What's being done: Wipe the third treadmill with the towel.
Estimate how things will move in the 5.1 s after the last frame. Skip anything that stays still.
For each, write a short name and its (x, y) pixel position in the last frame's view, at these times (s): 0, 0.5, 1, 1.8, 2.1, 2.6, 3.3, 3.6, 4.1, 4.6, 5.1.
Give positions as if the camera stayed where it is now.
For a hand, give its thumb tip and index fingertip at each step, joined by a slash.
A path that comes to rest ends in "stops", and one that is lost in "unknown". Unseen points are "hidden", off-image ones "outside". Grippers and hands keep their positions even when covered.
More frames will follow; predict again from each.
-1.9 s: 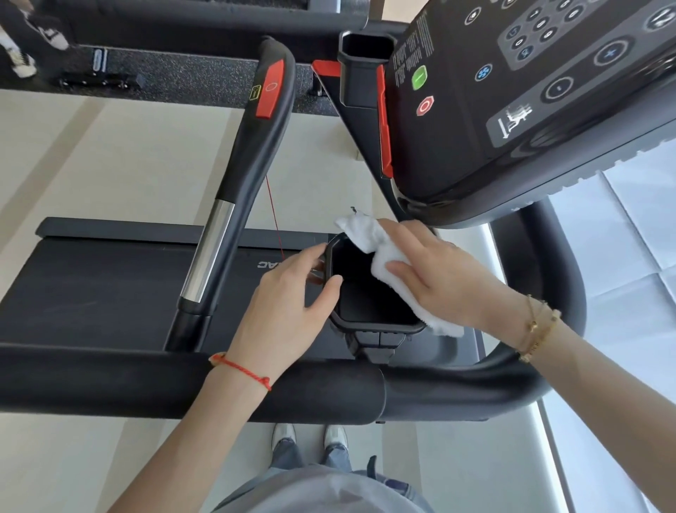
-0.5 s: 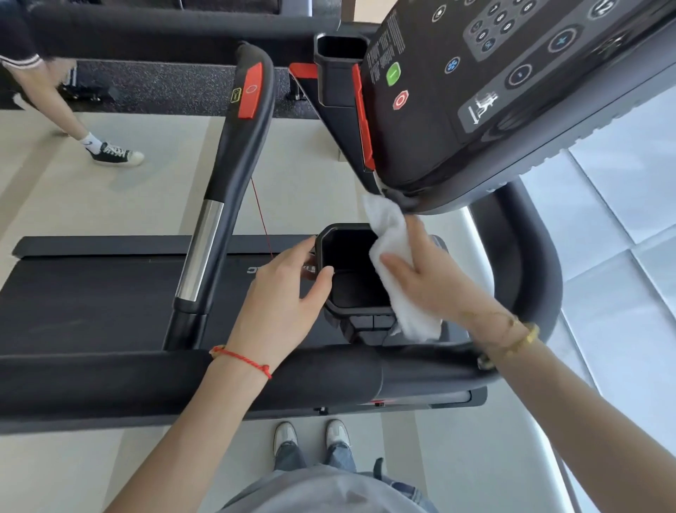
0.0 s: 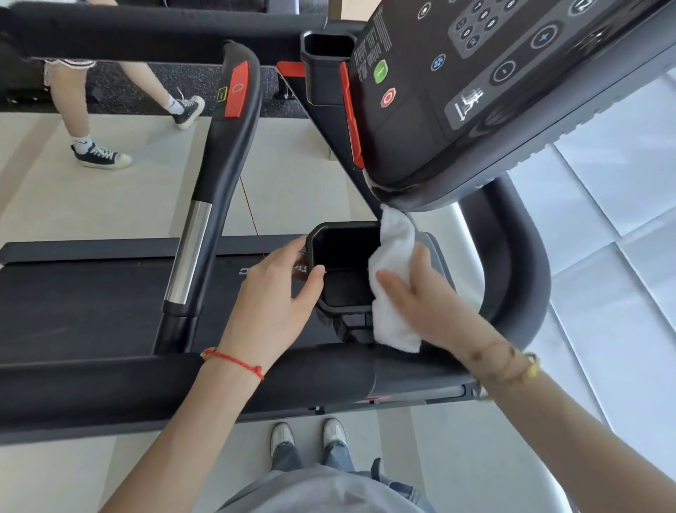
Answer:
white towel: (395, 277) (377, 262) (350, 250) (390, 271) (389, 266) (370, 304) (359, 312) (353, 308) (350, 350) (261, 374) (77, 397)
left hand: (319, 266)/(319, 236) (319, 266)/(319, 235) (319, 267)/(314, 247) (320, 266)/(322, 235) (320, 268)/(321, 238) (300, 270)/(315, 241) (293, 299)/(302, 278) (297, 301)/(302, 282) (248, 345)/(253, 311) (87, 375)/(113, 358) outside
right hand: (383, 268)/(400, 277) (367, 246)/(371, 209) (342, 236)/(328, 214) (379, 268)/(394, 229) (374, 254)/(385, 227) (387, 321)/(365, 270) (352, 318)/(370, 318) (339, 314)/(367, 320) (337, 384)/(316, 330) (179, 403)/(199, 349) outside/(13, 364)

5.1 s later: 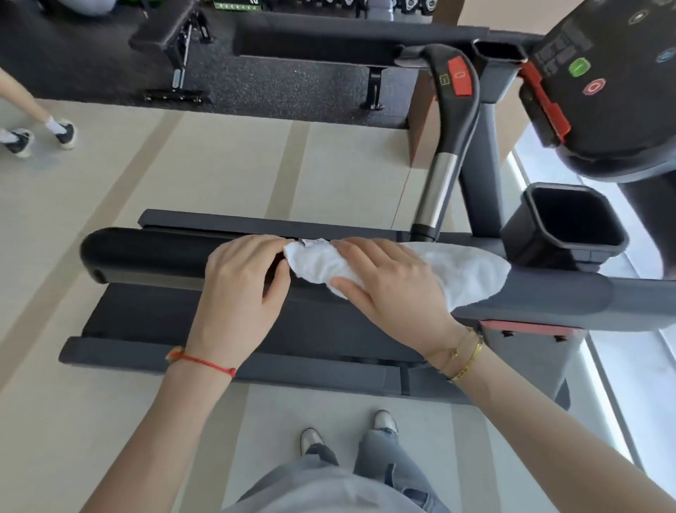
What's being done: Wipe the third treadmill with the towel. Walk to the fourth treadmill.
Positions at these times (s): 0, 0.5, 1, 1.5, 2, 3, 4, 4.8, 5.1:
white towel: (399, 272) (288, 269) (174, 343) outside outside outside outside outside outside
left hand: (277, 265)/(290, 250) (157, 320)/(162, 296) (4, 507)/(4, 473) outside outside outside outside outside outside
right hand: (336, 273)/(344, 248) (227, 280)/(231, 262) (98, 397)/(122, 370) outside outside outside outside outside outside

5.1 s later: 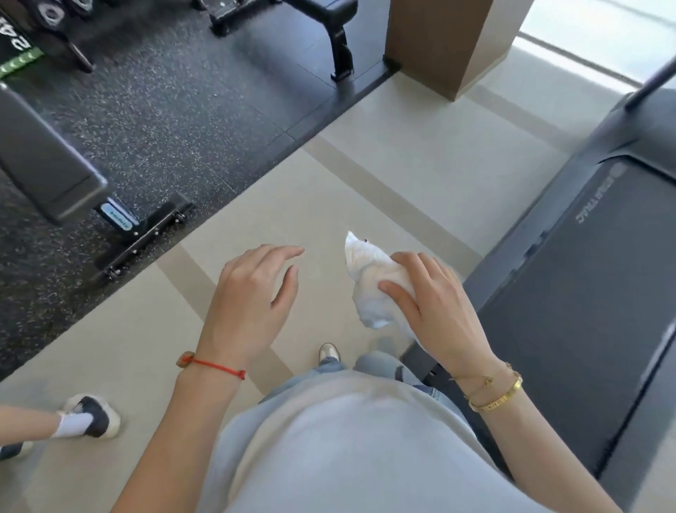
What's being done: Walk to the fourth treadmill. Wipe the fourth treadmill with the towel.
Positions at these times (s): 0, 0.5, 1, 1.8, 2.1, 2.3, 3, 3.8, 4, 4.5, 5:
white towel: (378, 285) (411, 174) (512, 48) outside outside outside outside outside outside outside outside
left hand: (289, 270)/(298, 256) (354, 133)/(364, 132) (479, 10)/(486, 13) outside outside outside outside outside outside outside outside
right hand: (385, 282)/(392, 267) (418, 166)/(431, 165) (521, 38)/(531, 45) outside outside outside outside outside outside outside outside

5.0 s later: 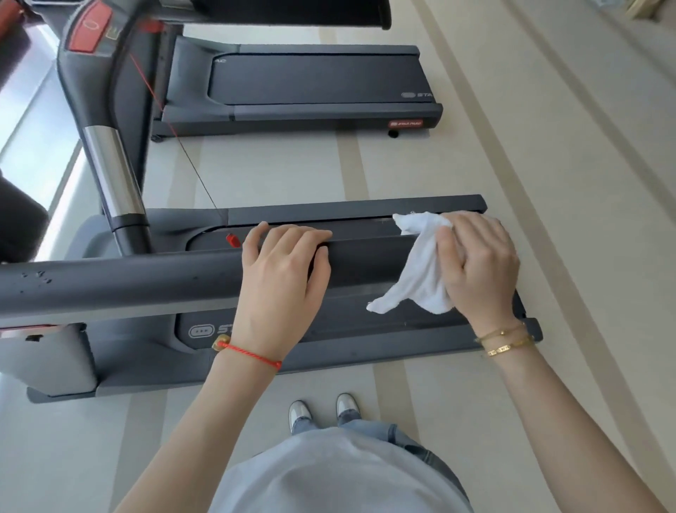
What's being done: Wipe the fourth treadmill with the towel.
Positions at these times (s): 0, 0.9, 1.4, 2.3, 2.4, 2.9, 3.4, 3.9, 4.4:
white towel: (430, 262) (448, 264) (433, 259) (277, 269) (261, 270) (220, 276) (229, 277) (280, 273) (342, 267)
left hand: (315, 248)/(322, 240) (357, 248)/(360, 241) (353, 249)/(355, 239) (81, 266)/(102, 251) (89, 264)/(106, 248) (96, 262)/(114, 254) (93, 262)/(111, 254) (147, 253)/(164, 243) (224, 254)/(237, 246)
right hand: (451, 221)/(443, 229) (452, 232)/(441, 237) (423, 234)/(416, 233) (231, 237)/(242, 247) (214, 229)/(228, 252) (180, 233)/(191, 260) (192, 230)/(203, 258) (245, 227)/(256, 258) (309, 229)/(312, 252)

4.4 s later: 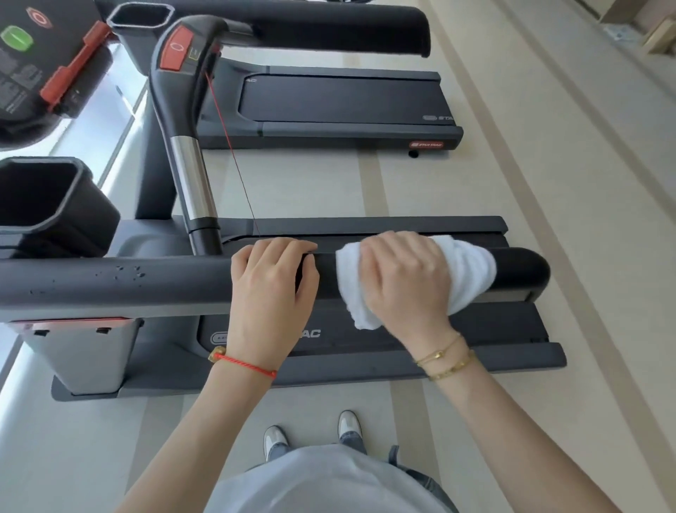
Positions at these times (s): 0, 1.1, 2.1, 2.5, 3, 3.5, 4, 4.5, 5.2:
white towel: (410, 277) (419, 273) (168, 265) (118, 280) (112, 279) (110, 276) (113, 281) (114, 281) (234, 265)
left hand: (300, 260)/(310, 253) (313, 261)/(319, 251) outside/(24, 253) outside/(28, 255) outside/(26, 255) outside/(25, 256) outside/(24, 256) outside/(25, 257) (86, 253)/(111, 254)
right hand: (380, 240)/(378, 262) (370, 246)/(369, 251) (113, 261)/(130, 249) (60, 259)/(84, 251) (61, 253)/(88, 254) (58, 263)/(77, 252) (61, 256)/(82, 252) (60, 254)/(81, 253) (212, 251)/(223, 252)

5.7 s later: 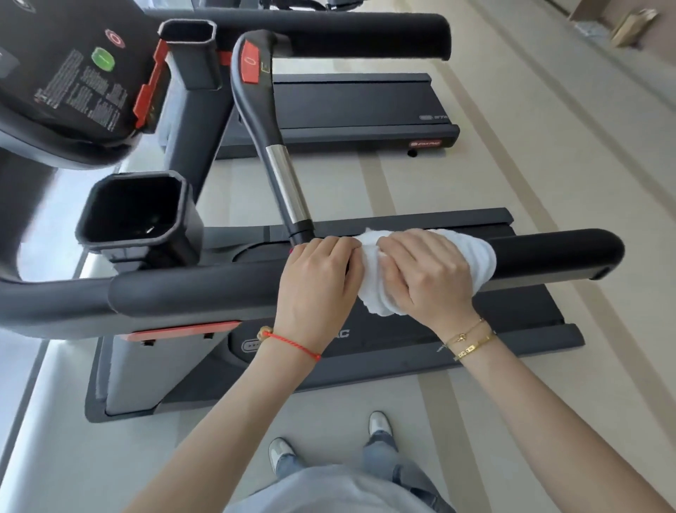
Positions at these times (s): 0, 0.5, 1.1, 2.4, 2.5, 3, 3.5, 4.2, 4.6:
white towel: (420, 269) (560, 257) (583, 260) (471, 260) (441, 263) (282, 269) (184, 288) (194, 152) (159, 179)
left hand: (346, 251)/(348, 259) (471, 231)/(459, 255) (476, 231)/(465, 254) (363, 251)/(365, 252) (330, 255)/(332, 252) (142, 267)/(163, 263) (47, 246)/(76, 245) (67, 189)/(80, 177) (72, 192)/(88, 178)
right hand: (393, 244)/(387, 241) (540, 227)/(524, 239) (594, 224)/(581, 243) (412, 252)/(417, 240) (377, 263)/(385, 240) (206, 266)/(229, 257) (125, 251)/(154, 279) (191, 78)/(206, 118) (154, 174)/(143, 148)

